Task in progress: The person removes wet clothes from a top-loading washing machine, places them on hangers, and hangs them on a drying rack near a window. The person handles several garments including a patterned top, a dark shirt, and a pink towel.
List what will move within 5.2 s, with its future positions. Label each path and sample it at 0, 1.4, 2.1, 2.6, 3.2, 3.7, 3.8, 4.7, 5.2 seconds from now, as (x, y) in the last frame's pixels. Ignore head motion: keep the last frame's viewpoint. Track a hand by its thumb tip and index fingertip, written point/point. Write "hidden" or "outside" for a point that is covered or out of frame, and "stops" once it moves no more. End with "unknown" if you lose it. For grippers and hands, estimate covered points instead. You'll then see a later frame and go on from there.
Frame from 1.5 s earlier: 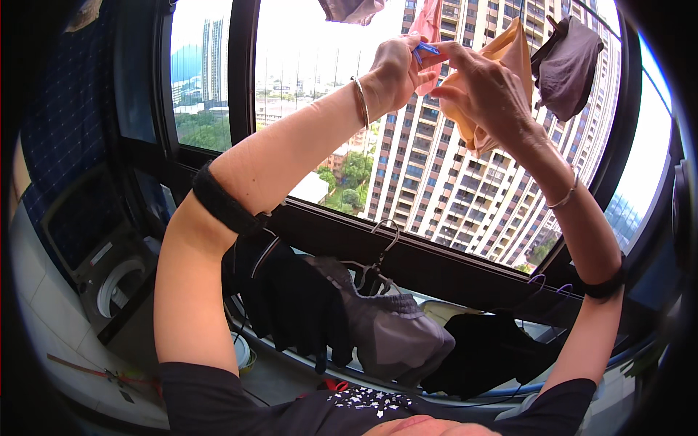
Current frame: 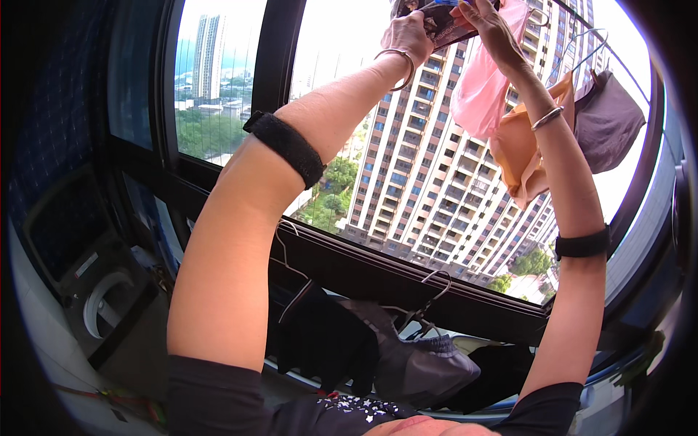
left hand: (429, 38)/(421, 26) (398, 62)/(368, 8) (330, 349)/(343, 314) (199, 419)/(197, 394) (134, 419)/(129, 400) (99, 362)/(88, 346) (105, 363)/(93, 347) (109, 362)/(99, 350) (111, 365)/(99, 352)
right hand: (460, 1)/outside (400, 1)/(406, 6) (375, 81)/(377, 63) unknown

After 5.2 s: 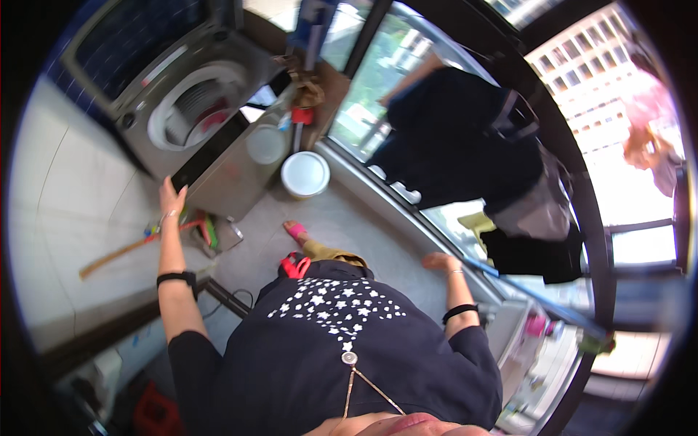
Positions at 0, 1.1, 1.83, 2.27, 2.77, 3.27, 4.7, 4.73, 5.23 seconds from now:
pink towel: (215, 118) (215, 118) (215, 118) (212, 142) (186, 44) (368, 210) (512, 342) (511, 337) (509, 304)
maroon underwear: hidden (240, 136) (264, 155) (225, 134) (182, 70) (311, 176) (507, 292) (510, 294) (510, 314)
left hand: (184, 186)/(167, 173) (175, 173)/(165, 167) (181, 187)/(172, 179) (174, 174)/(166, 168) (188, 137)/(155, 125) (278, 154)/(297, 150) (511, 299)/(502, 317) (514, 302)/(506, 321) (516, 301)/(515, 295)
right hand: (425, 265)/(422, 263) (219, 107)/(223, 106) (253, 143)/(253, 134) (216, 131)/(225, 130) (210, 38)/(211, 45) (442, 200)/(430, 182) (521, 331)/(523, 325) (513, 330)/(514, 322) (504, 348)/(504, 343)

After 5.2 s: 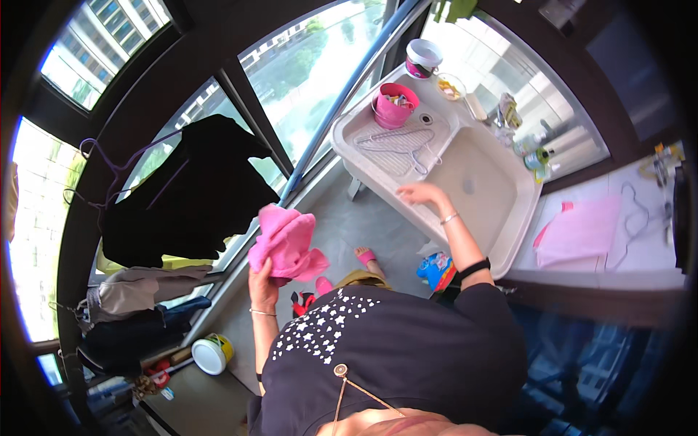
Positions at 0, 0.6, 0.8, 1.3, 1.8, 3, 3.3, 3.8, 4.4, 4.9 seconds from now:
pink towel: (286, 244) (294, 270) (291, 274) (266, 278) (260, 320) (292, 303) (266, 290) (279, 287) (291, 288) (305, 294)
maroon underwear: (278, 292) (321, 283) (334, 280) hidden hidden hidden (317, 327) (295, 312) (312, 333) (325, 347)
pale pink hanger: (397, 145) (397, 145) (401, 142) (402, 168) (253, 282) (261, 281) (247, 281) (249, 276) (268, 254) (278, 254)
left hand: (266, 258)/(266, 243) (263, 285)/(267, 271) (266, 288)/(267, 275) (269, 295)/(251, 282) (278, 334)/(252, 322) (282, 315)/(275, 305) (293, 320)/(275, 316) (276, 295)/(257, 295) (287, 316)/(291, 318) (313, 318)/(310, 306)
right hand: (402, 198)/(395, 192) (426, 150)/(421, 150) (427, 147)/(424, 147) (426, 146)/(418, 139) (260, 282)/(251, 283) (261, 277)/(252, 274) (258, 270)/(246, 272) (262, 260)/(246, 261) (279, 239)/(267, 239) (293, 236)/(282, 236)

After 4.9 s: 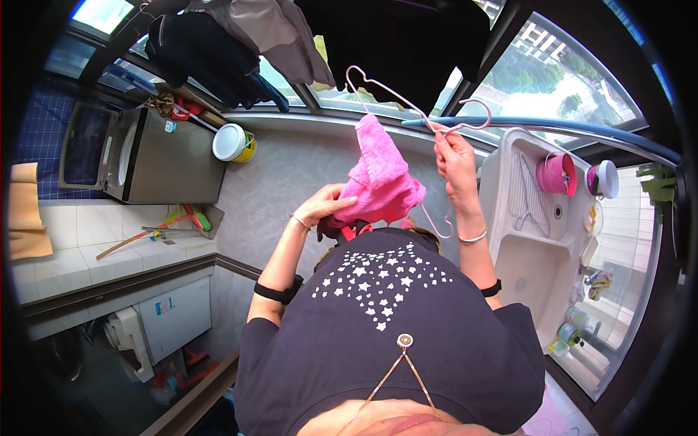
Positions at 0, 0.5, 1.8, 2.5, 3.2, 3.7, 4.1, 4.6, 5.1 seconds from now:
pink towel: (378, 178) (374, 181) (361, 194) (368, 164) (384, 166) (400, 167) (415, 120) (461, 76) (454, 55)
maroon underwear: (332, 227) (335, 202) (281, 195) (315, 180) (298, 179) (298, 148) (282, 132) (389, 117) (376, 101)
pale pink hanger: (414, 126) (404, 157) (385, 172) (367, 101) (343, 105) (366, 93) (457, 20) outside outside
left hand: (357, 198)/(364, 190) (361, 161)/(365, 160) (325, 169)/(334, 147) (342, 125)/(360, 99) (316, 133)/(335, 107) (306, 86)/(318, 65) (257, 73)/(264, 66) (378, 48)/(379, 53) (376, 38)/(381, 40)
right hand: (438, 133)/(428, 124) (408, 163)/(399, 155) (393, 170)/(389, 169) (390, 147)/(393, 141) (442, 110)/(457, 96) (484, 123)/(476, 126) (549, 100)/(535, 102) (563, 51)/(552, 55) (544, 20)/(538, 29)

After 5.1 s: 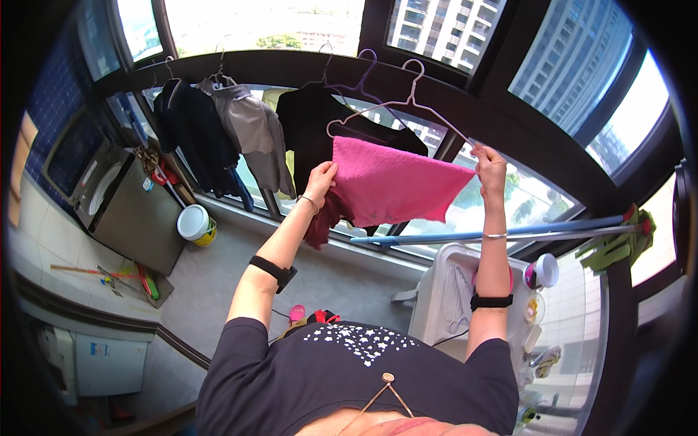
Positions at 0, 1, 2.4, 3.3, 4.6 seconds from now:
pink towel: (395, 183) (373, 176) stops
maroon underwear: (326, 218) (380, 258) (382, 264) (375, 260) (329, 287)
pale pink hanger: (409, 107) (406, 158) stops
left hand: (335, 162)/(340, 165) (351, 275)/(354, 270) (352, 246)/(354, 240) (351, 241)/(337, 212) (325, 269)/(325, 270)
right hand: (476, 144)/(471, 153) (418, 237)/(423, 225) (407, 248)/(408, 250) (420, 285)/(417, 283) (461, 317)/(462, 311)

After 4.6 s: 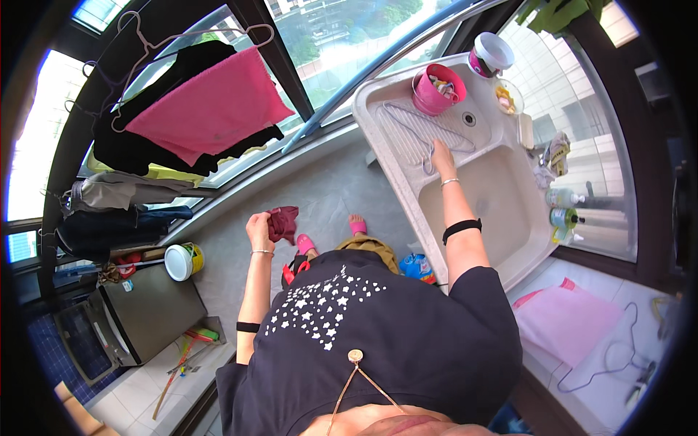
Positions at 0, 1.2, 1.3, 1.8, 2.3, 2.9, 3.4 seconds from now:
maroon underwear: (282, 223) (267, 236) (265, 240) (270, 248) (265, 241) (264, 251) (256, 248)
white wire hanger: (429, 133) (436, 138) (430, 137) (421, 138) (421, 123) (423, 111) (295, 236)
left hand: (265, 213)/(266, 214) (246, 224)/(250, 225) (245, 226)/(249, 227) (248, 232)/(255, 234) (245, 229)/(256, 229) (240, 239)/(251, 239) (232, 243)/(241, 243)
right hand: (433, 148)/(430, 141) (424, 147)/(419, 144) (416, 151)/(411, 148) (408, 148)/(403, 148) (410, 136)/(403, 132) (415, 122)/(409, 117) (302, 224)/(298, 220)

